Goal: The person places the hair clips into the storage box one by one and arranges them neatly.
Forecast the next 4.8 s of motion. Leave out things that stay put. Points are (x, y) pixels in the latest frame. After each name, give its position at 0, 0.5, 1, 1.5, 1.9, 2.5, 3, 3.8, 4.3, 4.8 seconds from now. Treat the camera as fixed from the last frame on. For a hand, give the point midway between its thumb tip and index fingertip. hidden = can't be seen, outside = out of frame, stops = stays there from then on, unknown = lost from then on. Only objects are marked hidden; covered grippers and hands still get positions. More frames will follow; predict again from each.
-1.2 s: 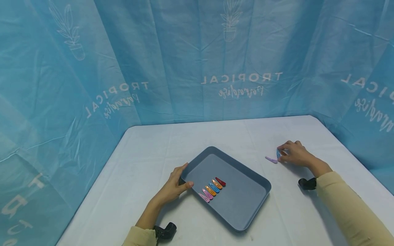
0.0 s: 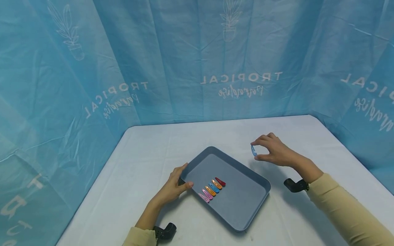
blue hair clip: (254, 151) (243, 155) (233, 163) (228, 167) (226, 170) (223, 175) (223, 177) stops
right hand: (248, 151) (237, 155) (227, 162) (221, 167) (220, 170) (218, 174) (217, 177) (217, 179) (217, 177) (219, 167)

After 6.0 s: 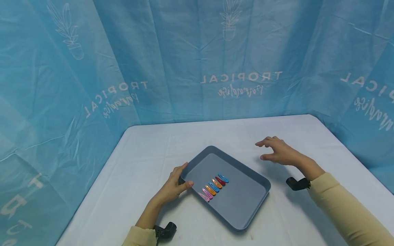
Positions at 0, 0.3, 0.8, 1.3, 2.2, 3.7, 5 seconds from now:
purple hair clip: (271, 159) (271, 159) (271, 159) (271, 159) (270, 157) (267, 153) (236, 161)
right hand: (253, 151) (260, 152) (268, 155) (272, 155) (264, 157) (260, 153) (228, 161)

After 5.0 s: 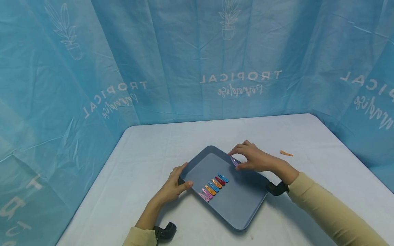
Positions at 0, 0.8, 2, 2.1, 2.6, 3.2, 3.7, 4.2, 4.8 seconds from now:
purple hair clip: (235, 161) (228, 167) (225, 173) stops
right hand: (228, 161) (221, 167) (220, 173) stops

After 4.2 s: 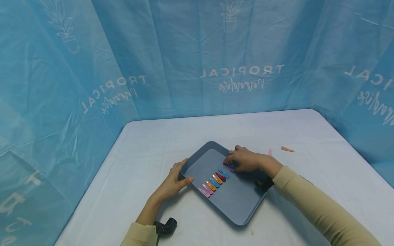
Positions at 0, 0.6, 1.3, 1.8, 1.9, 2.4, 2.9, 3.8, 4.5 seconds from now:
right hand: (224, 168) (222, 170) (224, 161) (232, 149) (234, 148) (246, 143) (256, 143) (264, 152) (264, 154)

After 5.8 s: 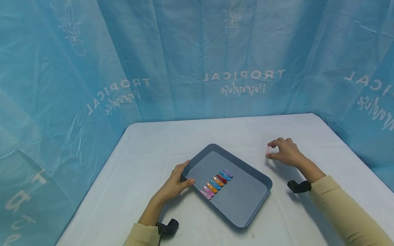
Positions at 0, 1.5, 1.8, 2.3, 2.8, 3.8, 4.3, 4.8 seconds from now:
light pink hair clip: (268, 150) (238, 153) (234, 158) (232, 165) (231, 168) stops
right hand: (262, 150) (232, 154) (228, 158) (225, 165) (225, 168) (225, 171) (225, 166) (239, 154)

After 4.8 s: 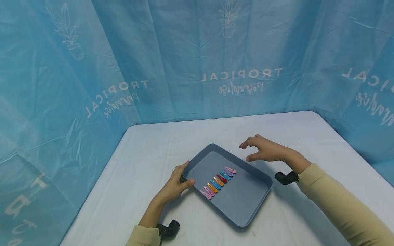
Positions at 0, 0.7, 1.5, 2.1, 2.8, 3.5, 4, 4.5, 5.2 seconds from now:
orange hair clip: (287, 151) (287, 151) (287, 151) (287, 151) (288, 152) (288, 152) (288, 152) (278, 146) (256, 144)
right hand: (238, 153) (263, 148) (277, 153) (282, 156) (283, 152) (283, 152) (282, 152) (272, 146) (251, 144)

